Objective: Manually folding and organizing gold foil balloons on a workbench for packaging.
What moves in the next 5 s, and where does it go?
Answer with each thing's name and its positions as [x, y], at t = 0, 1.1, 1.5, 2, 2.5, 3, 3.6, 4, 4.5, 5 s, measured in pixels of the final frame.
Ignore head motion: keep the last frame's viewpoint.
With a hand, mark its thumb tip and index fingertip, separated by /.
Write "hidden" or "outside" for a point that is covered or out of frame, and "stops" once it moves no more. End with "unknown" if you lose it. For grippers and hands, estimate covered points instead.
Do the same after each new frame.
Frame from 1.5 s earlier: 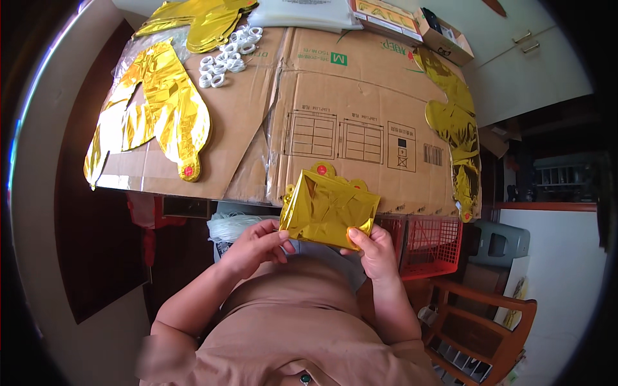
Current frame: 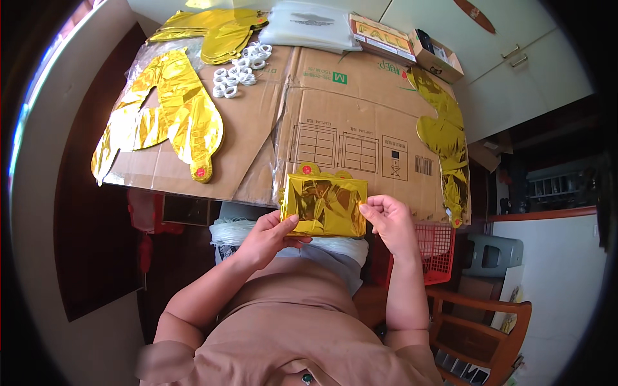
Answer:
stack of folded gold foil balloons: [324, 204] [357, 144] [358, 134] [338, 142] [336, 159] [344, 157] [343, 140] [338, 161] [339, 169] [337, 172]
left hand: [295, 214]/[307, 217] [316, 164]/[310, 130] [322, 152]/[324, 148] [268, 152]/[267, 134] [295, 208]/[288, 186] [310, 177]/[297, 143] [302, 156]/[313, 138] [282, 221]/[284, 211] [288, 210]/[302, 221] [309, 218]/[311, 231]
right hand: [361, 204]/[364, 207] [396, 135]/[399, 147] [401, 123]/[401, 137] [381, 184]/[372, 178] [388, 176]/[388, 174] [366, 174]/[366, 176] [377, 170]/[374, 156] [374, 216]/[359, 203] [373, 181]/[378, 156] [347, 183]/[353, 150]

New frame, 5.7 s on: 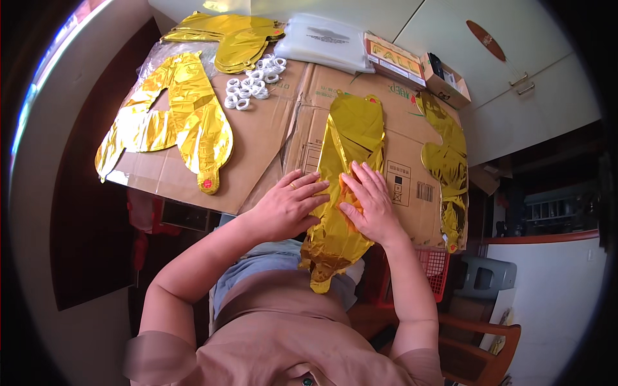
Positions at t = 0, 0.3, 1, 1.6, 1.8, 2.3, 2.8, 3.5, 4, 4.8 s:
left hand: [314, 222]/[327, 196] [314, 234]/[327, 193] [318, 200]/[330, 183] [351, 202]/[367, 188] [350, 200]/[365, 188] [341, 198]/[356, 193] [320, 212]/[334, 204] [334, 205]/[342, 197] [354, 204]/[368, 199] [346, 189]/[372, 185]
right hand: [341, 205]/[346, 174] [345, 187]/[348, 164] [346, 156]/[345, 140] [373, 219]/[376, 197] [360, 239]/[368, 215] [374, 239]/[371, 224] [360, 243]/[358, 231] [367, 244]/[364, 221] [357, 245]/[356, 232] [367, 247]/[365, 235]

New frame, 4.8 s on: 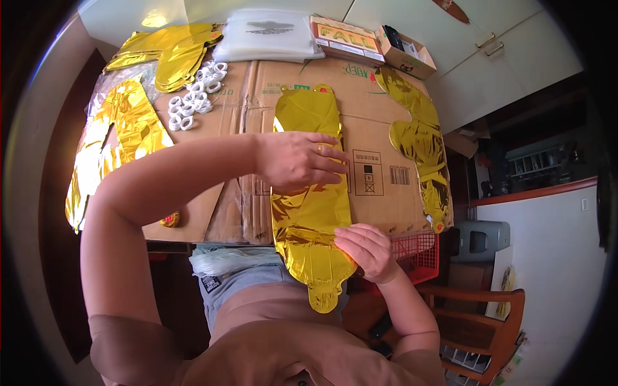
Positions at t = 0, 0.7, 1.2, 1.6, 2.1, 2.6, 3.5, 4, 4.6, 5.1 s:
stack of folded gold foil balloons: [311, 191] [309, 191] [316, 182] [316, 162] [310, 145] [316, 147] [316, 152] [324, 156] [316, 160] [312, 162]
left hand: [311, 192]/[339, 182] [293, 191]/[331, 192] [288, 191]/[329, 193] [304, 187]/[329, 171] [277, 183]/[262, 142] [283, 188]/[274, 151] [281, 198]/[272, 164] [291, 192]/[275, 147] [287, 206]/[275, 158] [287, 211]/[271, 164]
right hand: [344, 250]/[339, 238] [343, 251]/[337, 240] [349, 211]/[345, 191] [343, 174]/[333, 162] [339, 126]/[330, 138] [335, 186]/[353, 150] [347, 187]/[357, 154] [349, 192]/[364, 163] [345, 193]/[358, 164] [346, 194]/[356, 166]

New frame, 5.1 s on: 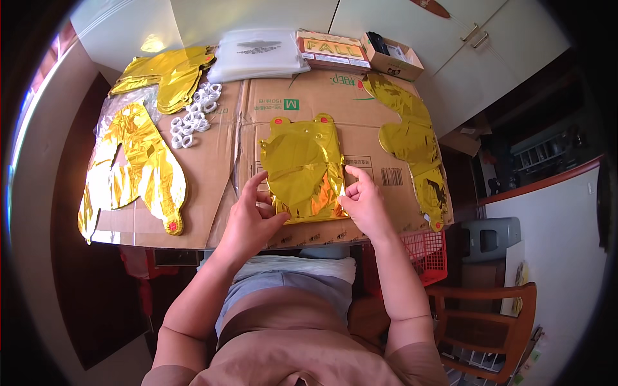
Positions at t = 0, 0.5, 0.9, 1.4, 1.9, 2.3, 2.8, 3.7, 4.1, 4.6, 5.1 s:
stack of folded gold foil balloons: [304, 170] [302, 173] [305, 172] [309, 176] [311, 183] [315, 188] [320, 192] [318, 194] [311, 186] [307, 189] [301, 188]
left hand: [283, 217]/[265, 175] [280, 229]/[266, 178] [279, 225]/[269, 179] [282, 223]/[270, 177] [277, 225]/[272, 180] [282, 230]/[275, 183] [281, 231]/[280, 182] [275, 241]/[274, 196] [261, 231]/[262, 196] [268, 242]/[258, 203] [269, 230]/[261, 198]
right hand: [340, 198]/[348, 170] [342, 199]/[350, 171] [343, 198]/[351, 174] [344, 199]/[344, 184] [348, 223]/[351, 195] [345, 225]/[346, 223] [347, 233]/[346, 227] [344, 248]/[347, 250] [336, 238]/[345, 238] [333, 237]/[344, 237] [332, 226]/[347, 234]

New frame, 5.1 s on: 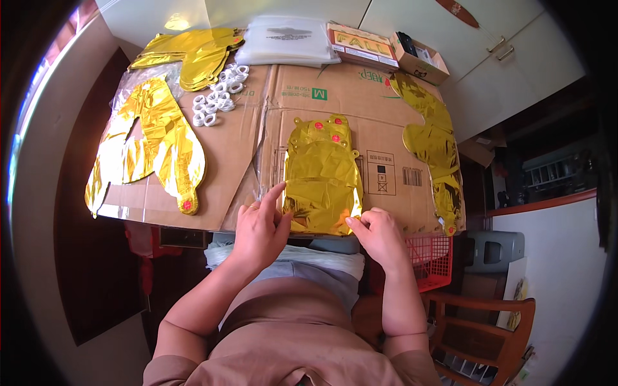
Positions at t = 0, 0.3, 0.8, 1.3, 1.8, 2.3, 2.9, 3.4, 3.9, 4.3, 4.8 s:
stack of folded gold foil balloons: [323, 178] [320, 176] [317, 175] [315, 174] [316, 173] [317, 173] [318, 173] [311, 172] [308, 170] [306, 172] [314, 178]
left hand: [286, 218]/[282, 184] [287, 216]/[287, 187] [285, 219]/[290, 203] [287, 219]/[289, 202] [304, 230]/[319, 213] [299, 225]/[306, 204] [309, 217]/[320, 197] [315, 227]/[325, 193] [318, 228]/[326, 192] [312, 227]/[309, 185] [276, 229]/[272, 193]
right hand: [349, 220]/[364, 229] [354, 210]/[369, 223] [352, 207]/[361, 217] [352, 186]/[358, 170] [348, 187]/[360, 166] [348, 190]/[352, 178] [356, 184]/[358, 174] [351, 181]/[353, 170] [344, 188]/[342, 175] [328, 213]/[333, 176] [333, 224]/[343, 183]

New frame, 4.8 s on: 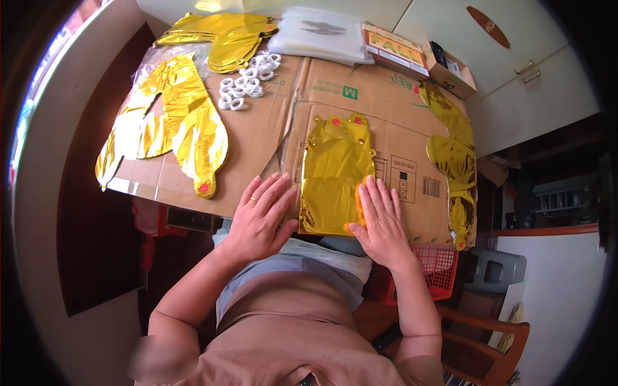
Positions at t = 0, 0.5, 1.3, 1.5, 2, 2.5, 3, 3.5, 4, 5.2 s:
stack of folded gold foil balloons: [337, 177] [336, 196] [332, 218] [332, 218] [334, 216] [337, 201] [348, 187] [342, 185] [335, 187] [328, 172]
left hand: [293, 224]/[294, 186] [292, 237]/[312, 219] [290, 233]/[303, 221] [291, 233]/[301, 222] [291, 228]/[300, 221] [293, 222]/[296, 213] [302, 201]/[297, 194] [301, 202]/[295, 201] [292, 204]/[295, 195] [293, 192]/[290, 157]
right hand: [349, 225]/[364, 185] [347, 268]/[358, 209] [368, 239]/[367, 228] [367, 238]/[366, 229] [366, 238]/[366, 230] [367, 231]/[370, 227] [369, 217]/[368, 212] [369, 220]/[369, 214] [364, 227]/[363, 215] [355, 206]/[354, 207]

